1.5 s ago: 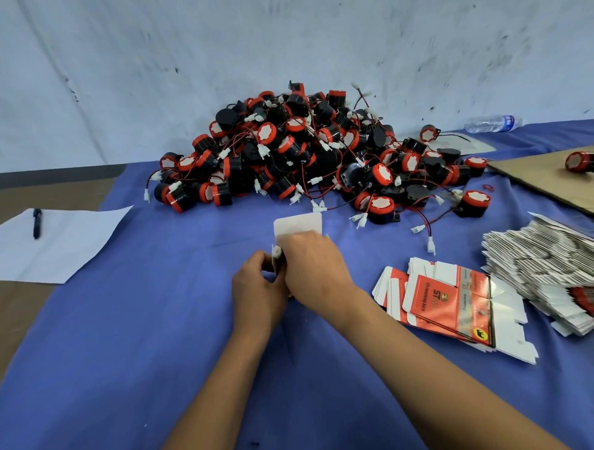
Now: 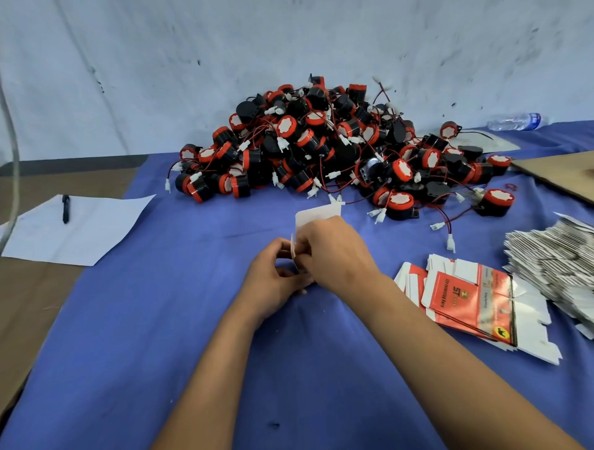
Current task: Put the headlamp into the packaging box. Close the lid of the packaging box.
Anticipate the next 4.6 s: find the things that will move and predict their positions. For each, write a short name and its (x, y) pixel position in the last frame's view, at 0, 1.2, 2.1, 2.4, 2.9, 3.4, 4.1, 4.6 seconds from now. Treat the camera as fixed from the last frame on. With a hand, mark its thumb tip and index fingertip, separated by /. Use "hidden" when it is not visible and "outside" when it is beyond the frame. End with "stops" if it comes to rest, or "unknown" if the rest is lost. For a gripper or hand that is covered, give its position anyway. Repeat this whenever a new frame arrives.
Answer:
red and white packaging box: (314, 239) (311, 264) (307, 265) (307, 267) (309, 262) (306, 262) (316, 269) outside
left hand: (309, 276)/(299, 261) (296, 257)/(297, 250) (297, 270)/(300, 250) (301, 286)/(292, 235) (301, 266)/(298, 247) (294, 262)/(296, 263) (322, 255)/(323, 253) outside
right hand: (310, 256)/(307, 265) (326, 251)/(314, 241) (305, 272)/(304, 245) (312, 252)/(309, 241) (310, 262)/(311, 257) (316, 261)/(313, 258) (334, 285)/(334, 260) outside

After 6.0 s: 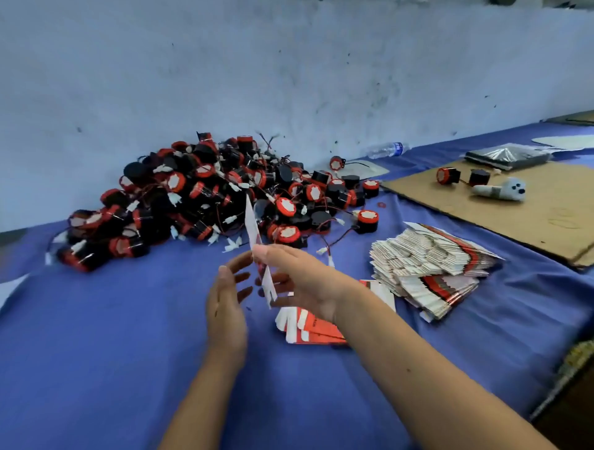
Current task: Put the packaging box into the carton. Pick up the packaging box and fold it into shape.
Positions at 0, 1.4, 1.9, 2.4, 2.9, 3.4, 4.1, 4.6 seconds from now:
red and white packaging box: (261, 255) (203, 270) (198, 272) (182, 274) (190, 292) (222, 272) (185, 288) (179, 308)
left hand: (225, 266)/(250, 253) (219, 307)/(213, 278) (210, 308)/(184, 268) (172, 306)/(166, 263) (173, 291)/(190, 277) (189, 284)/(195, 262) (182, 287)/(191, 284) (168, 291)/(188, 293)
right hand: (251, 253)/(254, 254) (200, 278)/(204, 296) (215, 291)/(216, 304) (194, 295)/(198, 258) (180, 321)/(200, 251) (202, 274)/(225, 259) (200, 274)/(199, 269) (197, 289)/(184, 284)

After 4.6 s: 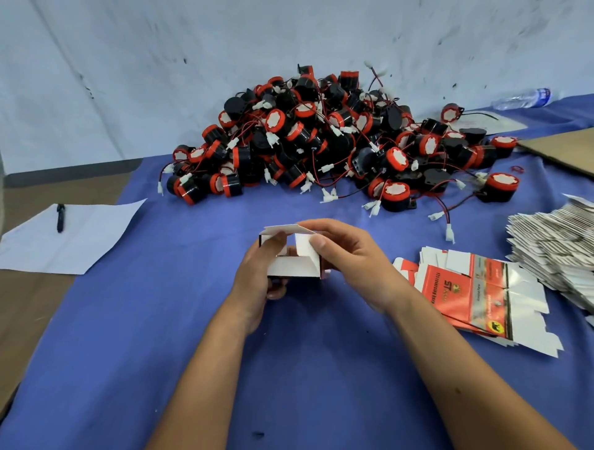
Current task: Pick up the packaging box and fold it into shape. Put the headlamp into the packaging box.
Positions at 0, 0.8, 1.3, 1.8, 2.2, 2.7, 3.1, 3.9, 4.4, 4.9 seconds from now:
red and white packaging box: (291, 254) (265, 234) (296, 242) (305, 244) (314, 241) (296, 247) (307, 245) (295, 257) (304, 248) (308, 251)
left hand: (281, 234)/(295, 240) (263, 237)/(252, 210) (275, 225)/(283, 198) (278, 224)/(295, 199) (287, 224)/(301, 199) (270, 223)/(288, 204) (284, 229)/(305, 217) (256, 223)/(287, 223) (284, 234)/(280, 233) (287, 239)/(286, 234)
right hand: (312, 237)/(297, 230) (288, 244)/(287, 223) (297, 239)/(300, 236) (306, 243)/(304, 233) (306, 256)/(299, 231) (301, 251)/(297, 232) (298, 264)/(294, 241) (289, 283)/(285, 247) (304, 282)/(288, 263) (392, 208)/(405, 183)

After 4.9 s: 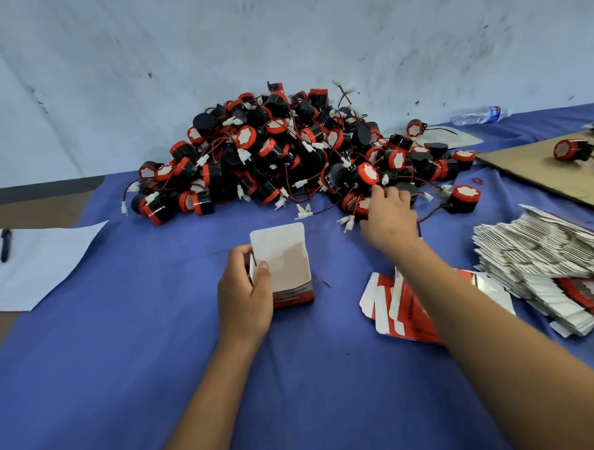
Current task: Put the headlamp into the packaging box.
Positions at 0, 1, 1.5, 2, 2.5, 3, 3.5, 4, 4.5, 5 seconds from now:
red and white packaging box: (283, 272) (271, 277) (273, 279) (280, 275) (278, 277) (269, 275) (261, 263) (272, 258) (275, 263) (274, 258)
black and red headlamp with wires: (379, 206) (271, 274) (267, 284) (270, 280) (275, 283) (267, 281) hidden hidden hidden hidden
left hand: (261, 260)/(260, 255) (243, 253)/(259, 268) (263, 277)/(270, 265) (261, 278)/(267, 262) (264, 274)/(268, 265) (270, 277)/(270, 278) (273, 273)/(269, 284) (279, 280)/(265, 284) (289, 273)/(279, 264) (284, 282)/(279, 270)
right hand: (365, 222)/(377, 198) (280, 283)/(264, 265) (299, 231)/(302, 253) (293, 236)/(296, 238) (302, 247)/(305, 258) (295, 264)/(285, 268) (274, 261)/(264, 265) (278, 277)/(265, 290) (292, 278)/(265, 272) (277, 279)/(273, 289)

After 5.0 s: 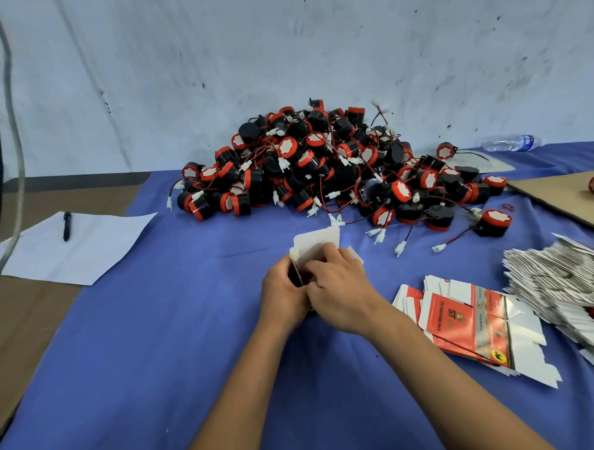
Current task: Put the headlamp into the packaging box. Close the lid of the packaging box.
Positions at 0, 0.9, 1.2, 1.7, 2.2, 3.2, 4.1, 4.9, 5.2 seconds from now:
red and white packaging box: (313, 260) (316, 263) (319, 261) (325, 274) (322, 281) (315, 287) (311, 285) (311, 279) (313, 277)
left hand: (320, 283)/(316, 272) (337, 299)/(323, 271) (332, 301)/(320, 271) (318, 301)/(311, 265) (296, 270)/(308, 262) (308, 297)/(307, 281) (306, 306)/(301, 262) (297, 278)/(304, 271) (295, 278)/(305, 267)
right hand: (316, 279)/(308, 288) (312, 272)/(313, 273) (318, 276)/(311, 284) (362, 231)/(354, 228) (331, 268)/(320, 256) (312, 296)/(318, 282) (318, 271)/(307, 259) (328, 275)/(319, 270) (331, 273)/(323, 268)

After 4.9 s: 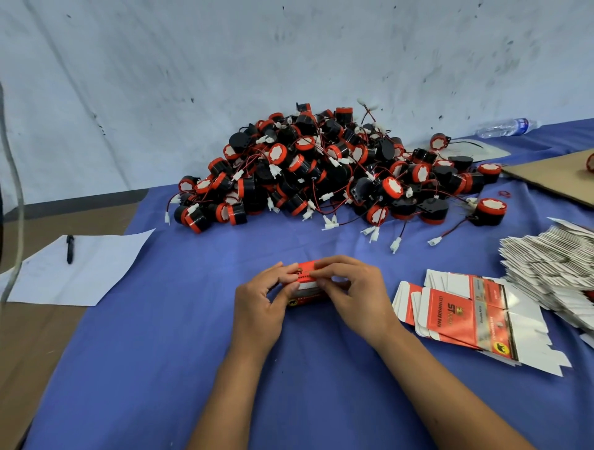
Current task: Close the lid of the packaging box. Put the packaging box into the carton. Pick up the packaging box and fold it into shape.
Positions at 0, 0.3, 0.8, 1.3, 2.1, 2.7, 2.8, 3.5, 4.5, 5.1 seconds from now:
red and white packaging box: (305, 283) (308, 281) (307, 277) (375, 256) hidden hidden hidden hidden hidden hidden
red and white packaging box: (484, 320) (484, 320) (484, 320) (484, 320) (484, 320) (464, 315) (470, 329) (452, 316) (301, 286) (283, 306)
left hand: (292, 283)/(298, 276) (290, 284)/(299, 272) (291, 297)/(299, 280) (372, 240)/(370, 235) outside (438, 284)/(437, 286) (442, 288)/(443, 284) (434, 265)/(424, 259) (285, 253)/(294, 276) (276, 262)/(291, 275)
right hand: (322, 278)/(313, 274) (325, 276)/(316, 271) (321, 297)/(315, 291) (368, 261)/(375, 239) outside (480, 355)/(453, 255) (482, 363)/(452, 251) (472, 371)/(441, 243) (297, 257)/(271, 268) (274, 331)/(282, 245)

